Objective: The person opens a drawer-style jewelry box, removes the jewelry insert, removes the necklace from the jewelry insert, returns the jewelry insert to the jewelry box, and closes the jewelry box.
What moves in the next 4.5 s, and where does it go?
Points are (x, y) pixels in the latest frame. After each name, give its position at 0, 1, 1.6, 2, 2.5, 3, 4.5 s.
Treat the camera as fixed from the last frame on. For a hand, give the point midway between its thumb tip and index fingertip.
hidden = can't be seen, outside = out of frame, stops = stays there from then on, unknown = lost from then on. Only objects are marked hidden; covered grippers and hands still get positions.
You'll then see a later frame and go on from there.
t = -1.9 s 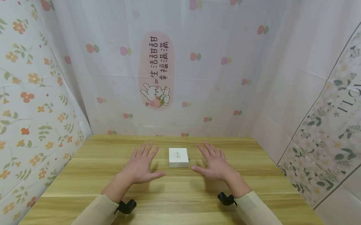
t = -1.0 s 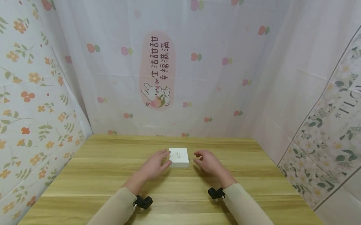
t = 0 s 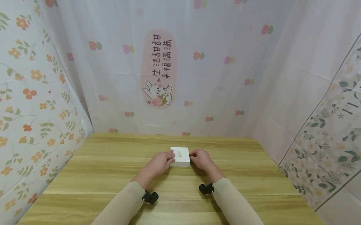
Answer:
right hand: (191, 157) (193, 158) (194, 158) (195, 158) (196, 158) (198, 158) (202, 158)

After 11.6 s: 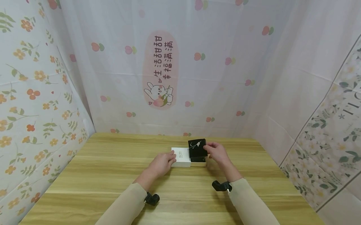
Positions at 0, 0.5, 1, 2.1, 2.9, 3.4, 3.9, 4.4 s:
black square jewelry insert: (197, 148) (197, 143) (195, 138) (187, 135) stops
silver pendant necklace: (197, 144) (197, 140) (197, 135) (187, 132) stops
left hand: (178, 158) (178, 158) (178, 158) (178, 158) (178, 159) (174, 150) (170, 134) (177, 131)
right hand: (206, 147) (206, 142) (205, 137) (197, 134) stops

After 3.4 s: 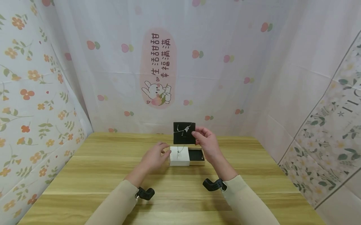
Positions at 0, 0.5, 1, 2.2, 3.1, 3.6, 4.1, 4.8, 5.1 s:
silver pendant necklace: (185, 130) (185, 130) (185, 131) (185, 131) (187, 131) (185, 128) (175, 122) (165, 114) (161, 111)
left hand: (172, 149) (168, 133) (175, 130) (187, 135) (188, 133) (184, 129) (175, 121) (164, 113) (159, 110)

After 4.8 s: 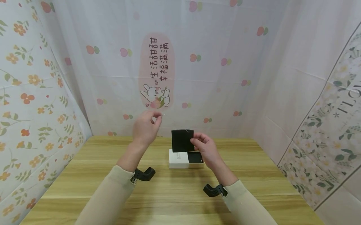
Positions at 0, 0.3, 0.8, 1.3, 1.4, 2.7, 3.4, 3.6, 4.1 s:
silver pendant necklace: (164, 117) (160, 113) (152, 108) (150, 106) (150, 106) (150, 117) (145, 127) (142, 129) (135, 134)
left hand: (163, 116) (158, 113) (151, 109) (147, 107) (147, 106) (146, 118) (141, 127) (138, 130) (131, 136)

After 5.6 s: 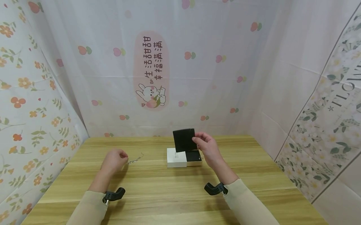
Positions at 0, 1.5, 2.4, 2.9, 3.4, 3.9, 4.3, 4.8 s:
left hand: (128, 159) (139, 151) (161, 154) (171, 158) (174, 160) stops

